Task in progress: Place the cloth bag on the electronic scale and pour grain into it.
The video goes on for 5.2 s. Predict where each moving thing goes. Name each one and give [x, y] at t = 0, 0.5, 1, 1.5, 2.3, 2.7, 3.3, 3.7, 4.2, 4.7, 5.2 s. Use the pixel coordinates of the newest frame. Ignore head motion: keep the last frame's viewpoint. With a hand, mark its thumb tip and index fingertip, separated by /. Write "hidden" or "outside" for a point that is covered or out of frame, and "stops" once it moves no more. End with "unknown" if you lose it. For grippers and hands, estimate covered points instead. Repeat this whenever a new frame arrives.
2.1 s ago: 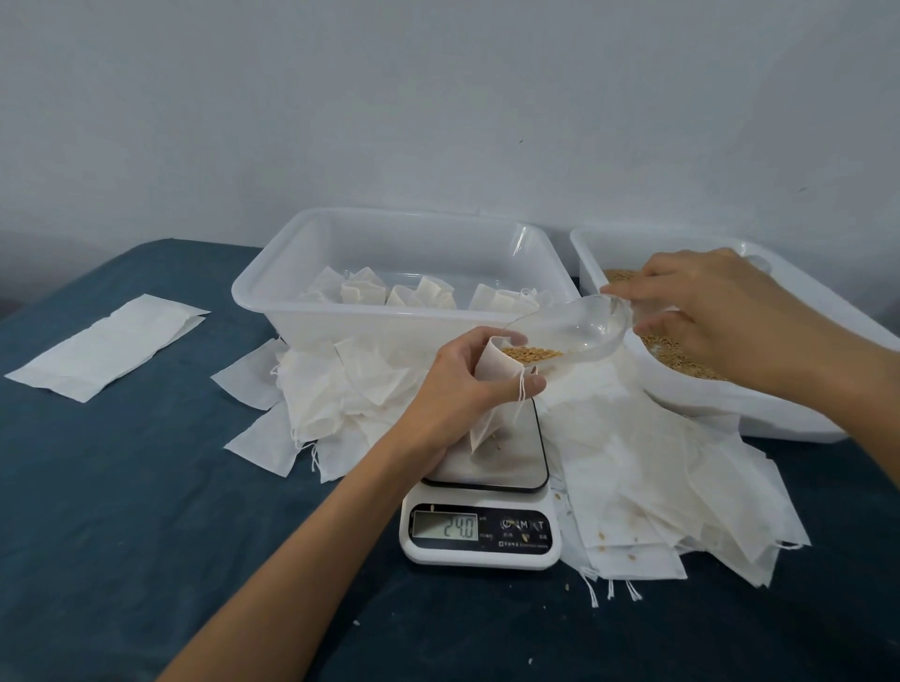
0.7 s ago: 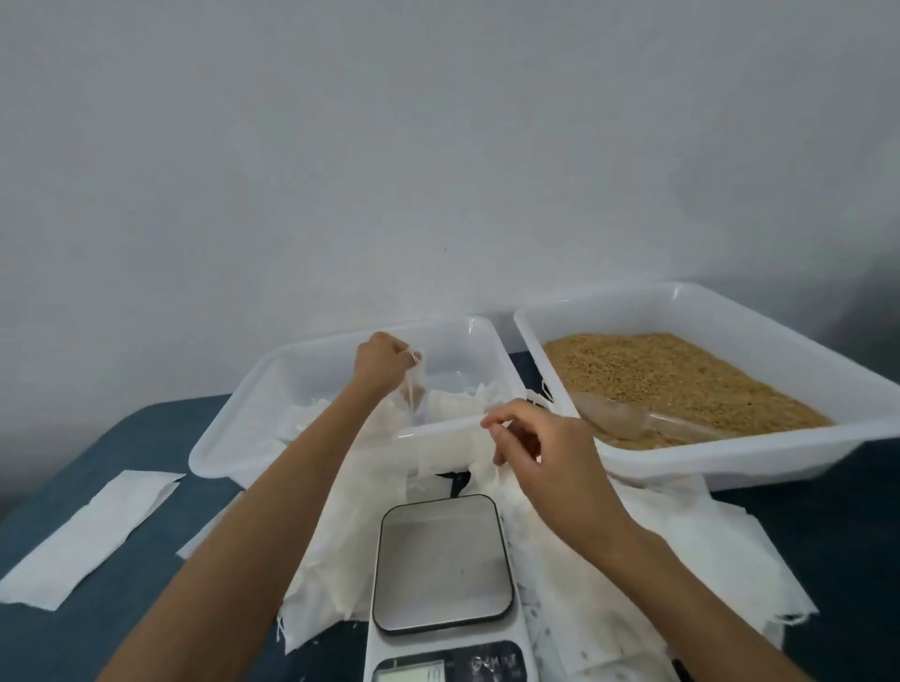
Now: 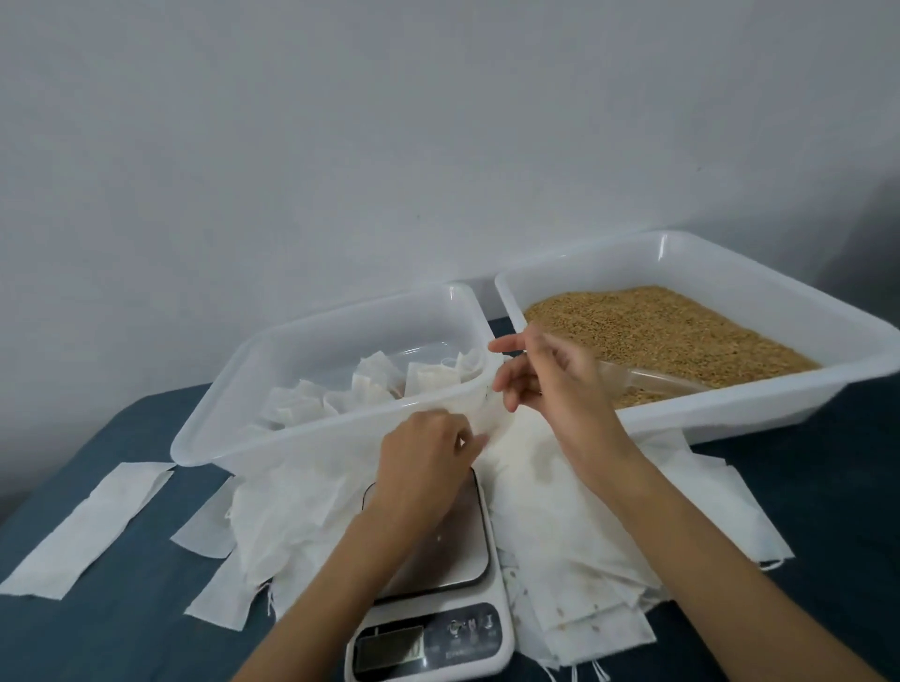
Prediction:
white cloth drawstring bag: hidden hidden [503, 405] [470, 430] [436, 426] [429, 413] [443, 413] [448, 429] [452, 412] [442, 400] [439, 398]
left hand: [482, 429]/[463, 450] [434, 424]/[415, 427] [429, 438]/[425, 422] [467, 420]/[452, 440] [414, 410]/[389, 425] [408, 407]/[385, 389] [440, 415]/[441, 429] [455, 422]/[452, 429] [427, 409]/[411, 415] [418, 414]/[423, 397] [410, 404]/[414, 394]
right hand: [530, 324]/[493, 350] [512, 339]/[475, 367] [463, 406]/[445, 419] [477, 405]/[464, 398] [464, 393]/[464, 403] [463, 410]/[480, 421] [461, 406]/[472, 404] [457, 385]/[467, 431] [471, 383]/[493, 411] [479, 374]/[481, 384] [449, 401]/[453, 416]

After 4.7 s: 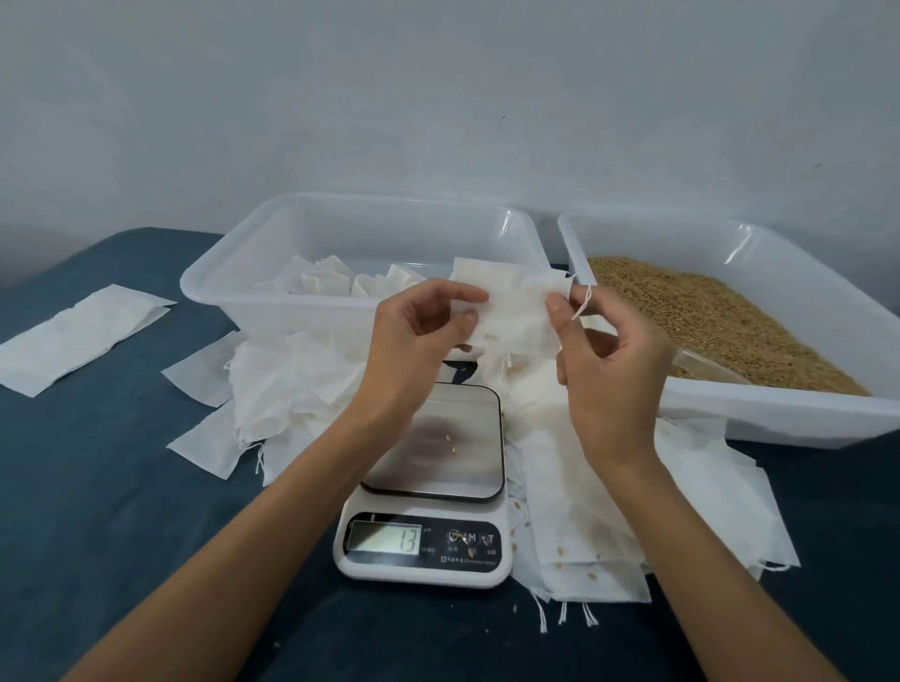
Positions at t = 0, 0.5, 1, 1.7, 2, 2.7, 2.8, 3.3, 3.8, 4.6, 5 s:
clear plastic scoop: [692, 364] [692, 364] [692, 364] [692, 364] [677, 357] [652, 345] [653, 334] [683, 296] [680, 314] [643, 268] [568, 296]
white cloth drawstring bag: [509, 309] [508, 305] [492, 312] [501, 356] [484, 345] [462, 352] [463, 351] [465, 354] [462, 353] [461, 353] [468, 356]
left hand: [468, 319]/[482, 302] [463, 307]/[470, 297] [446, 313]/[456, 292] [517, 375]/[530, 313] [515, 358]/[513, 328] [511, 363]/[496, 339] [513, 364]/[498, 338] [510, 369]/[498, 343] [507, 366]/[494, 342] [508, 362]/[495, 338] [511, 371]/[497, 347]
right hand: [560, 293]/[555, 305] [518, 312]/[514, 330] [527, 308]/[533, 355] [527, 308]/[496, 352] [689, 251]/[598, 272] [681, 379]/[696, 365] [689, 361]/[700, 349] [763, 300]/[737, 292] [711, 333]/[720, 316] [675, 304]/[678, 283] [633, 311]/[609, 279]

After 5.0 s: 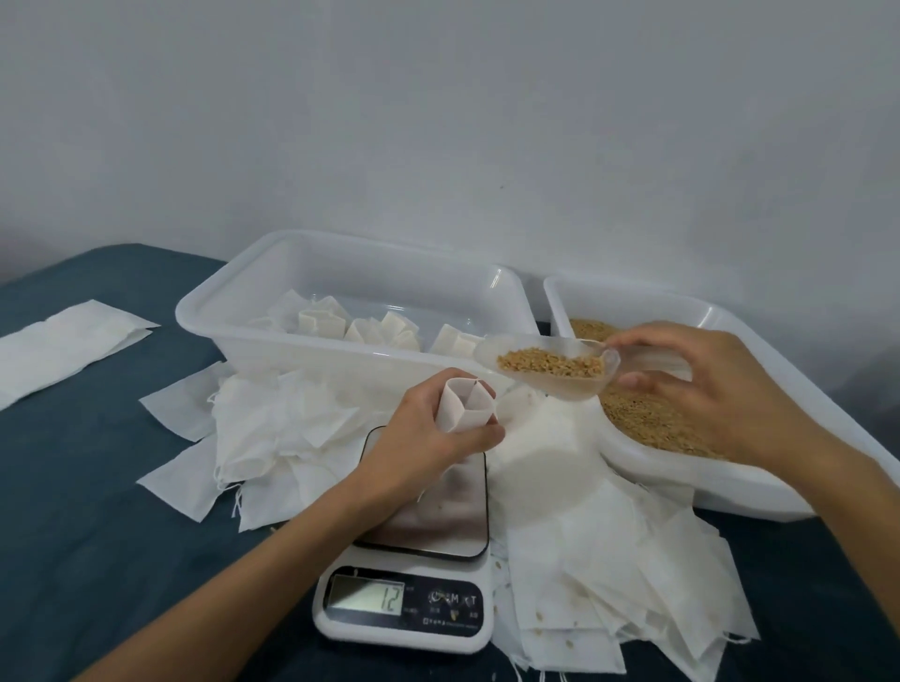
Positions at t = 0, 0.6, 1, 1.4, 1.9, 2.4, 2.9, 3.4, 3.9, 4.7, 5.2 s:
clear plastic scoop: [560, 366] [560, 377] [555, 379] [551, 381] [548, 383] stops
white cloth drawstring bag: [463, 413] [468, 425] [467, 426] [467, 427] [468, 429] stops
left hand: [501, 431]/[490, 406] [509, 443]/[503, 405] [509, 445]/[504, 409] [509, 446]/[502, 408] [512, 446]/[501, 407] [512, 447]/[495, 394] stops
right hand: [616, 385]/[597, 354] [639, 375]/[607, 342] [641, 372]/[611, 338] [644, 367]/[611, 334] [644, 368]/[613, 335] [640, 372]/[609, 338] [634, 374]/[604, 341] stops

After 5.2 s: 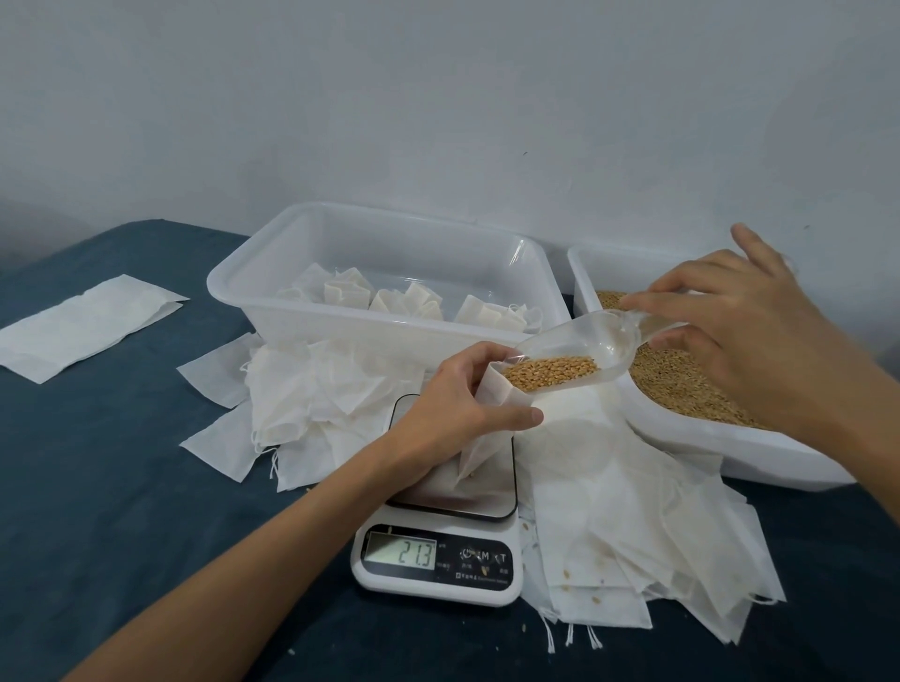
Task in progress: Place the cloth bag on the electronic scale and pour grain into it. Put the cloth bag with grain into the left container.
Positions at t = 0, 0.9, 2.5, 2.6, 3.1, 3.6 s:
clear plastic scoop: [577, 354] [573, 362] [677, 378] stops
white cloth drawstring bag: [495, 404] [488, 408] [450, 299] [454, 294] [459, 307] [461, 298]
left hand: [536, 417]/[524, 364] [524, 411]/[518, 360] [460, 275]/[468, 281] [472, 267]/[475, 271] [468, 294]/[476, 287] unknown
right hand: [667, 335]/[636, 305] [636, 374]/[620, 345] [503, 377]/[500, 389] [504, 376]/[501, 389] [499, 388]/[495, 397] unknown

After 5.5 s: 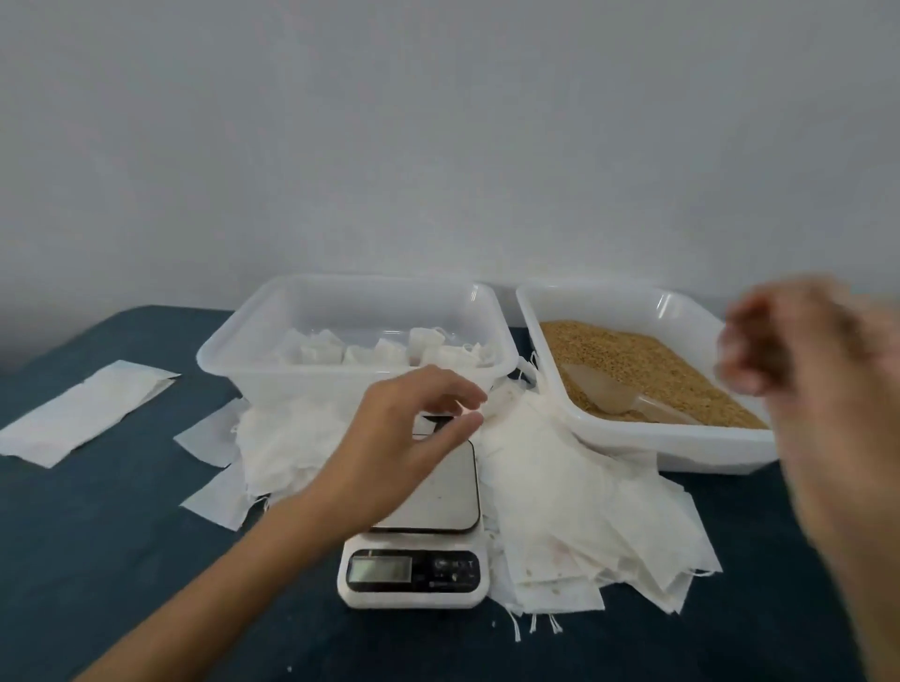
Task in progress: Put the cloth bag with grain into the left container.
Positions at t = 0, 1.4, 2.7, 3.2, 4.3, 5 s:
white cloth drawstring bag: [509, 415] [451, 388] [478, 389] [494, 405] [490, 393] [490, 395]

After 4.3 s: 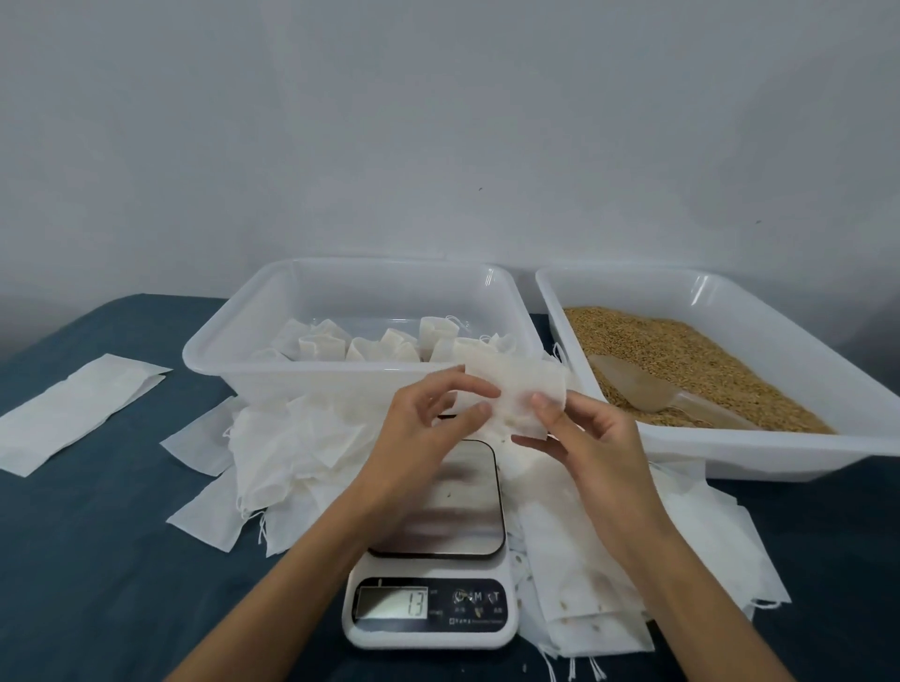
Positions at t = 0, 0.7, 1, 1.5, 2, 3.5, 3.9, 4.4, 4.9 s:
clear plastic scoop: [645, 388] [645, 388] [645, 388] [645, 388] [645, 388] [641, 365] [641, 350] [657, 357] [577, 327]
white cloth drawstring bag: [512, 389] [512, 392] [509, 396] [504, 399] [471, 416] [419, 404] [440, 417] [439, 416] [448, 422]
left hand: [487, 410]/[498, 400] [474, 412]/[485, 383] [468, 405]/[475, 376] [490, 425]/[486, 354] [503, 447]/[494, 414] [465, 398]/[449, 377] [487, 425]/[474, 399] [488, 425]/[473, 398] [498, 430]/[481, 406]
right hand: [536, 398]/[517, 391] [555, 389]/[552, 398] [535, 399]/[523, 421] [526, 387]/[582, 431] [631, 356]/[636, 345] [684, 386]/[672, 367] [686, 375]/[681, 356] [704, 366]/[696, 347] [628, 353]/[608, 325]

